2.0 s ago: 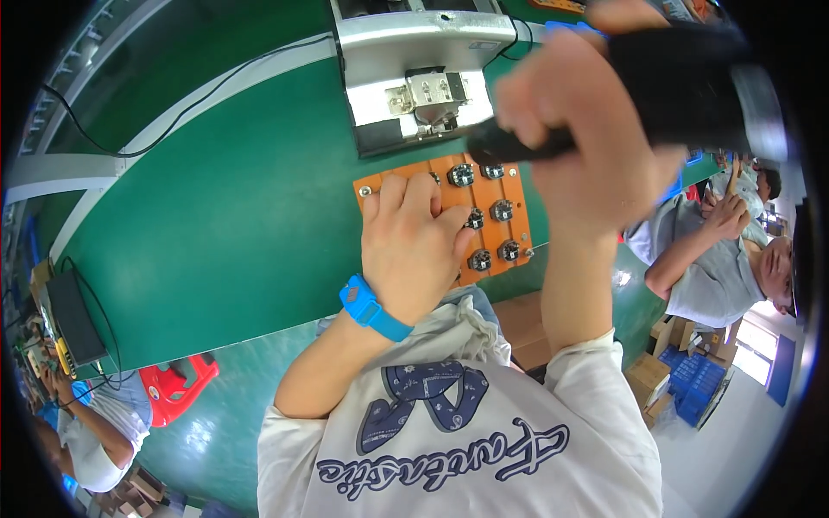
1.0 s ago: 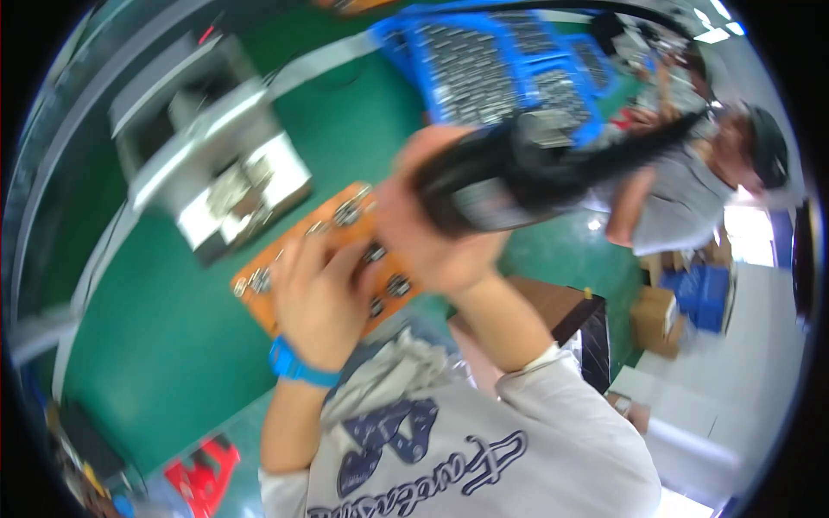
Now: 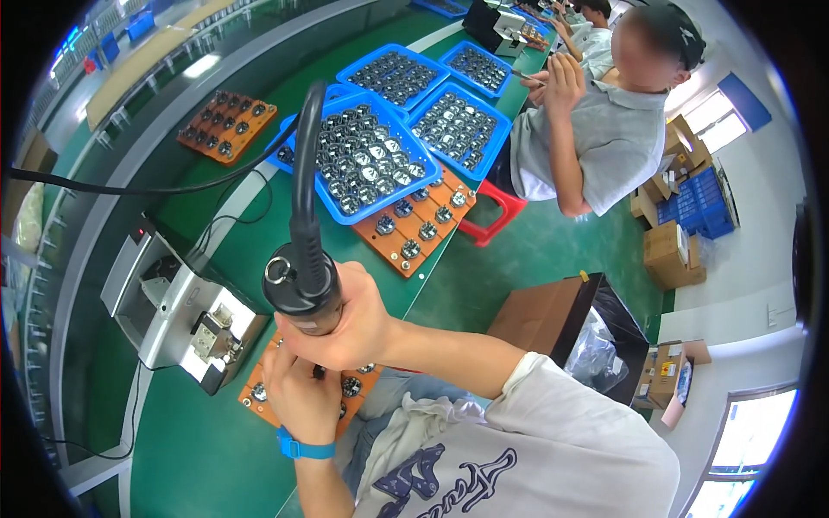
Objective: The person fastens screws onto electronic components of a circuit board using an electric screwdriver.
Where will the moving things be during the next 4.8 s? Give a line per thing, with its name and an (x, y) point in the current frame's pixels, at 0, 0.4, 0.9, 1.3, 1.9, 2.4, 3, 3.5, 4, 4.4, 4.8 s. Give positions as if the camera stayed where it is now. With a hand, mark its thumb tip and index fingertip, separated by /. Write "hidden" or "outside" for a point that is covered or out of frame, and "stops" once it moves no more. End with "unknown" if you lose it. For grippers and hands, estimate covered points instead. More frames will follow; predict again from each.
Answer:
black electric screwdriver: (308, 298) (306, 304) (430, 288) (473, 325) (498, 347) (431, 339) (443, 349) (432, 355) (491, 305) (445, 358) (434, 399)
left hand: (330, 356)/(319, 345) (329, 348)/(317, 338) (330, 352)/(316, 345) (322, 342)/(305, 335) (319, 334)/(300, 328) (322, 339)/(305, 336) (326, 340)/(308, 334) (328, 343)/(311, 340) (313, 409)/(301, 403) (279, 438)/(275, 437) (286, 436)/(282, 435)
right hand: (279, 325)/(287, 310) (282, 333)/(282, 307) (383, 321)/(392, 290) (437, 368)/(446, 334) (463, 409)/(472, 370) (413, 403)/(391, 347) (414, 406)/(416, 369) (407, 411)/(406, 372) (440, 341)/(439, 285) (429, 358)/(417, 300) (485, 430)/(479, 344)

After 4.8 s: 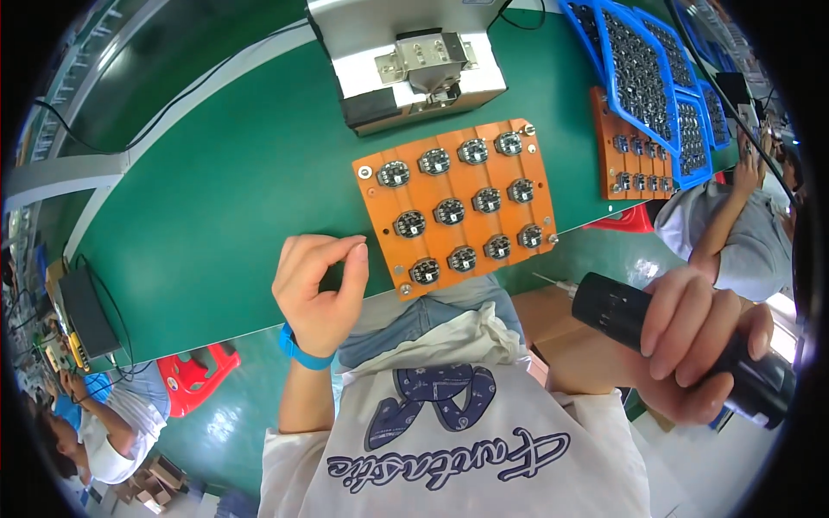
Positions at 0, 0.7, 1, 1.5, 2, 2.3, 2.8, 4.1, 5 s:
black electric screwdriver: (674, 339) (676, 330) (679, 321) (664, 33) (636, 16) (639, 19) hidden outside (736, 128)
left hand: (357, 248)/(356, 243) (362, 252)/(360, 248) (363, 251)/(361, 248) (371, 256)/(369, 247) stops
right hand: (714, 395)/(766, 325) (711, 375)/(753, 308) (713, 368)/(750, 302) unknown

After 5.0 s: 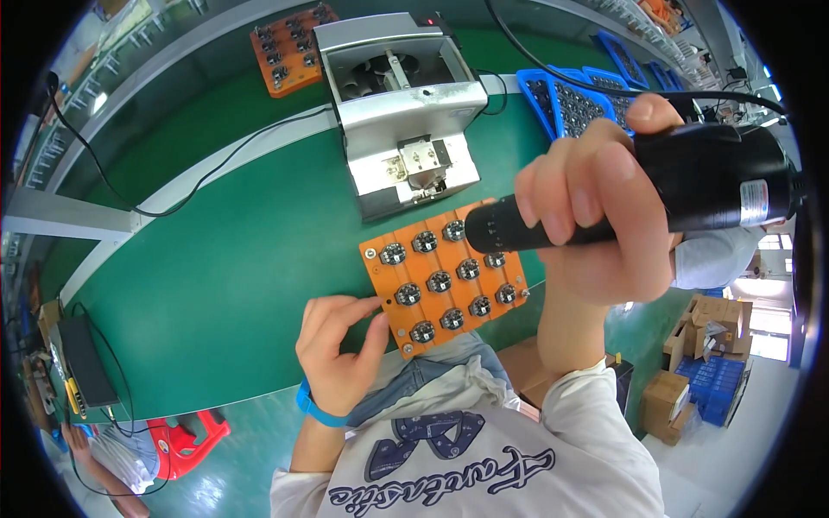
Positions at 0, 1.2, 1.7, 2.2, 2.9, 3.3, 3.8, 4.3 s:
black electric screwdriver: (635, 194) (657, 341) (581, 336) (532, 311) (474, 298) (486, 327) (514, 333) (564, 118)
left hand: (379, 318)/(376, 307) (470, 369)/(473, 359) (438, 365)/(436, 357) (405, 340)/(396, 318) (378, 324)/(381, 307) (430, 310)/(427, 280) (404, 311)/(404, 286) (409, 312)/(407, 286)
right hand: (617, 163)/(630, 90) (683, 330)/(703, 286) (602, 327)/(617, 269) (566, 299)/(578, 243) (471, 295)/(478, 228) (463, 313)/(479, 281) (466, 323)/(511, 278) (528, 95)/(522, 28)

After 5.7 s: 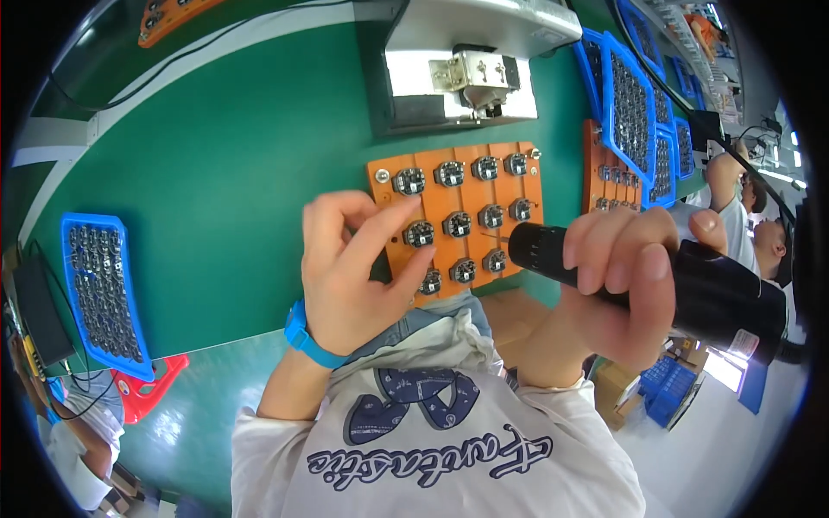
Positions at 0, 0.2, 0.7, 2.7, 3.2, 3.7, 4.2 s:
black electric screwdriver: (654, 278) (626, 278) (616, 269) (659, 89) (687, 244) (643, 248) (635, 278)
left hand: (415, 258)/(420, 210) (437, 256)/(452, 212) (430, 248)/(452, 211) (444, 251)/(447, 214) (446, 251)/(453, 212) (460, 260)/(470, 219) (477, 245)/(489, 221)
right hand: (650, 263)/(705, 191) (611, 257)/(666, 181) (593, 235)/(639, 166) outside (680, 220)/(708, 158) (607, 209)/(643, 164) (575, 234)/(621, 220)

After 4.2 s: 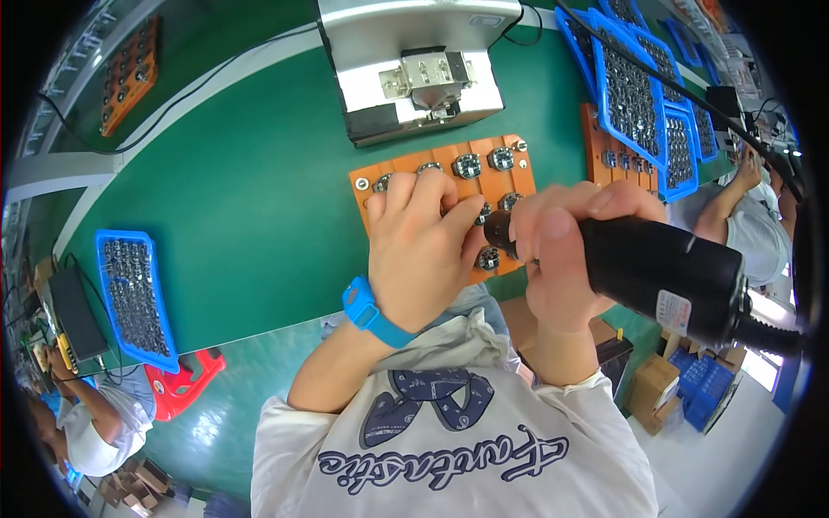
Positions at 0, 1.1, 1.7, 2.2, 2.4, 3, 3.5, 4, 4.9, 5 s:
black electric screwdriver: (619, 259) (602, 5) (666, 235) (651, 229) (644, 236) (689, 235) outside (603, 28) (618, 19) outside
left hand: (469, 238)/(476, 212) (478, 234)/(479, 208) (489, 238)/(500, 199) (496, 232)/(507, 198) (499, 222)/(512, 200) (497, 208)/(498, 206) (391, 279)/(396, 262) (358, 266)/(360, 254) unknown
right hand: (544, 214)/(593, 193) outside (646, 194)/(683, 156) (606, 189)/(650, 166) (599, 191)/(636, 171) (634, 179)/(683, 147) outside outside outside unknown

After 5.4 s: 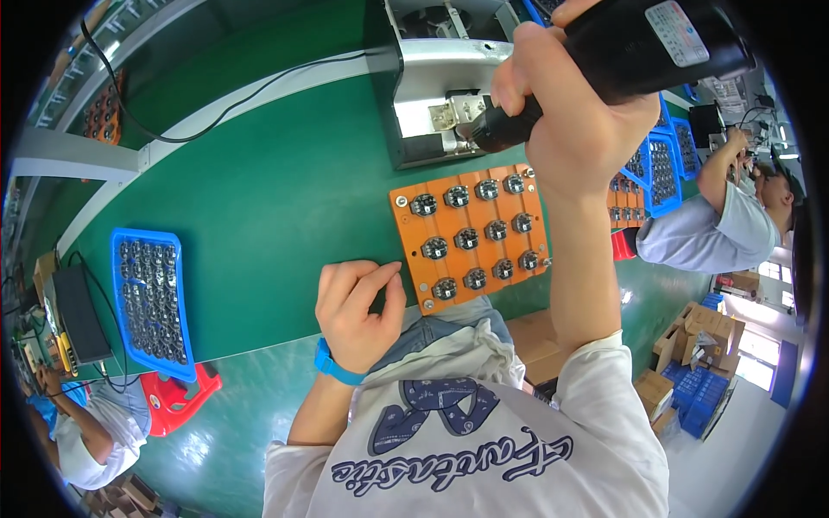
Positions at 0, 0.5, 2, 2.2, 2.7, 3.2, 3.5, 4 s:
black electric screwdriver: (596, 67) (575, 346) (566, 315) (563, 315) (548, 339) (661, 200) (617, 106) (617, 84)
left hand: (390, 279)/(394, 269) (436, 310)/(442, 274) (438, 305)/(442, 281) (438, 304)/(442, 279) (442, 306)/(450, 283) stops
right hand: (527, 40)/(563, 16) (532, 321)/(585, 298) (542, 289)/(580, 257) (535, 288)/(574, 260) (481, 315)/(528, 303) (671, 172)/(702, 107) (571, 80)/(585, 43) (547, 54)/(581, 27)

